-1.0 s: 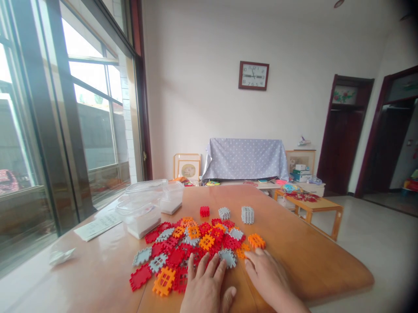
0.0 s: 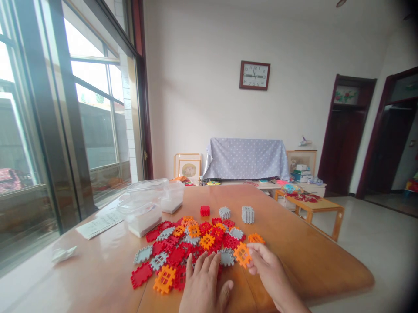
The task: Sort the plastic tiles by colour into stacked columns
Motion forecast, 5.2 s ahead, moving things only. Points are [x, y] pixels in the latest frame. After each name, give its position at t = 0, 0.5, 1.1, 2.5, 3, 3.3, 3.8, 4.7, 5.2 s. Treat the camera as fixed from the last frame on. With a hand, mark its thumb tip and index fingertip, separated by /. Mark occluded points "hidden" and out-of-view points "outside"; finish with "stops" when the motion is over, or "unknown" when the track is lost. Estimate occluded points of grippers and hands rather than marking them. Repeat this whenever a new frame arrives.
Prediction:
orange window tile: [243, 255] [221, 261] [225, 260] [254, 238] [250, 248] stops
left hand: [229, 281]/[222, 256] [220, 277]/[215, 261] [223, 280]/[217, 262] [220, 273]/[216, 266] [220, 273]/[219, 267] [220, 273]/[219, 266] [220, 272]/[218, 266] [205, 249]/[215, 231] [207, 247]/[214, 235]
right hand: [251, 248]/[245, 249] [228, 263]/[225, 258] [228, 270]/[227, 255] [255, 243]/[258, 234] [250, 255]/[254, 246] [247, 254]/[253, 246] [268, 235]/[264, 237] [261, 227]/[266, 239] [260, 227]/[264, 238]

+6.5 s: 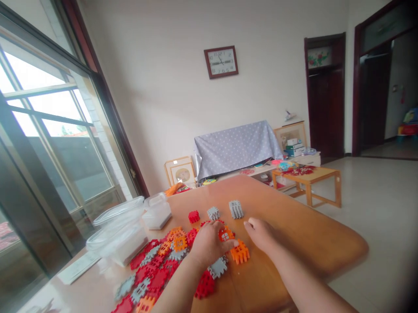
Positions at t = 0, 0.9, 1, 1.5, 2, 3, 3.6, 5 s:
orange window tile: [227, 236] [239, 246] stops
left hand: [234, 241]/[224, 233] [248, 267]/[239, 243] [249, 268]/[239, 243] [240, 262]/[236, 242] [243, 263]/[233, 244] [223, 239]/[222, 231] [214, 244]/[219, 241] [214, 240]/[231, 239]
right hand: [246, 222]/[253, 232] [246, 222]/[253, 232] [246, 222]/[253, 232] [247, 227]/[250, 233] [250, 233]/[246, 231] [250, 234]/[247, 233] [249, 227]/[249, 230] unknown

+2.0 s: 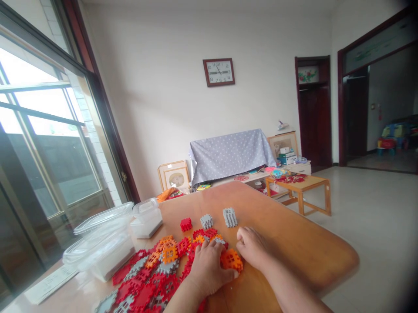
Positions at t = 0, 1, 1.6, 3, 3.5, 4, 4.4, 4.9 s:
left hand: [237, 277]/[227, 256] [217, 250]/[216, 242] [207, 256]/[213, 253] [207, 251]/[225, 250] unknown

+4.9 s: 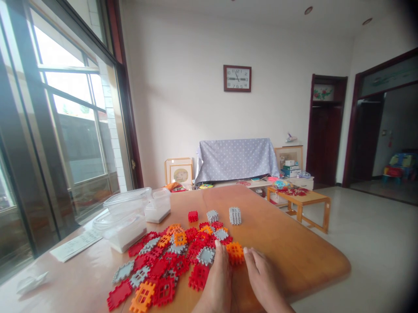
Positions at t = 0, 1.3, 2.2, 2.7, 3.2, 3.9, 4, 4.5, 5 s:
orange window tile: [142, 297] hidden [150, 288] [147, 286] [185, 288] [198, 276] [199, 277] [220, 257] [234, 249]
left hand: [219, 242]/[232, 243] [175, 301]/[160, 267] [136, 295]/[142, 280] [141, 304]/[140, 280] outside/[175, 278] [191, 286]/[191, 278] [192, 285]/[193, 277] [197, 280]/[198, 275] [203, 285]/[203, 287]
right hand: [246, 250]/[241, 256] [196, 287]/[195, 264] [193, 270]/[194, 261] [197, 268]/[197, 262] [192, 277]/[189, 279] [205, 295]/[210, 267] [206, 297]/[209, 270] [222, 272]/[228, 259] [235, 255]/[242, 251]

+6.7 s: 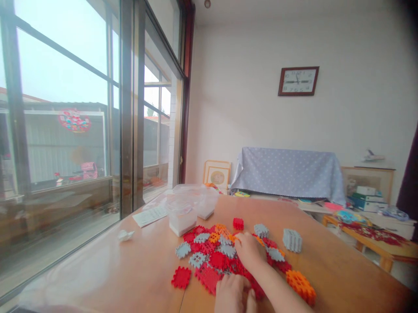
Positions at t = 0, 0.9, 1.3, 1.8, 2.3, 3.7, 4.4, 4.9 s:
orange window tile: [231, 238] [248, 278] [250, 279] [254, 280] [279, 272] [300, 278] stops
left hand: [249, 295]/[251, 295] [246, 279]/[246, 278] [246, 281]/[245, 281] [247, 280]/[248, 282] [252, 288]/[252, 280] [254, 291]/[252, 283] [256, 286]/[254, 283] [217, 243]/[217, 236]
right hand: [240, 240]/[237, 241] [254, 299]/[258, 282] [255, 298]/[256, 283] [260, 298]/[262, 282] [283, 287]/[290, 281] [305, 287]/[310, 278] [313, 283]/[320, 276] [315, 286]/[318, 275]

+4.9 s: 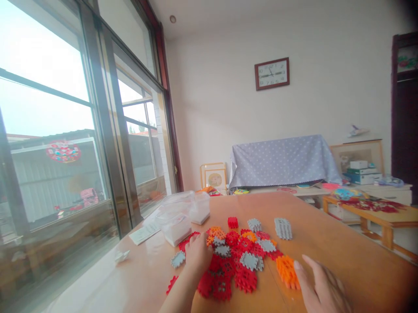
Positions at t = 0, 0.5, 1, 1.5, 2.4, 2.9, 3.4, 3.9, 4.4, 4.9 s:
orange window tile: [210, 240] [212, 236] [213, 235] [252, 263] [287, 258] [288, 264] stops
left hand: [208, 247]/[208, 240] [208, 246]/[211, 241] [210, 237]/[214, 235] [248, 260]/[241, 251] [266, 266]/[266, 260] [269, 275]/[272, 265] [237, 246]/[240, 239] [221, 234]/[222, 228] [217, 234]/[217, 228] [218, 235]/[218, 229]
right hand: [300, 270]/[304, 259] [300, 270]/[303, 260] [299, 270]/[302, 259] [292, 281]/[296, 262] [292, 271]/[301, 265] [294, 271]/[302, 263] [301, 273]/[304, 263] [256, 251]/[251, 239] [241, 233]/[237, 225] [233, 238]/[232, 233]

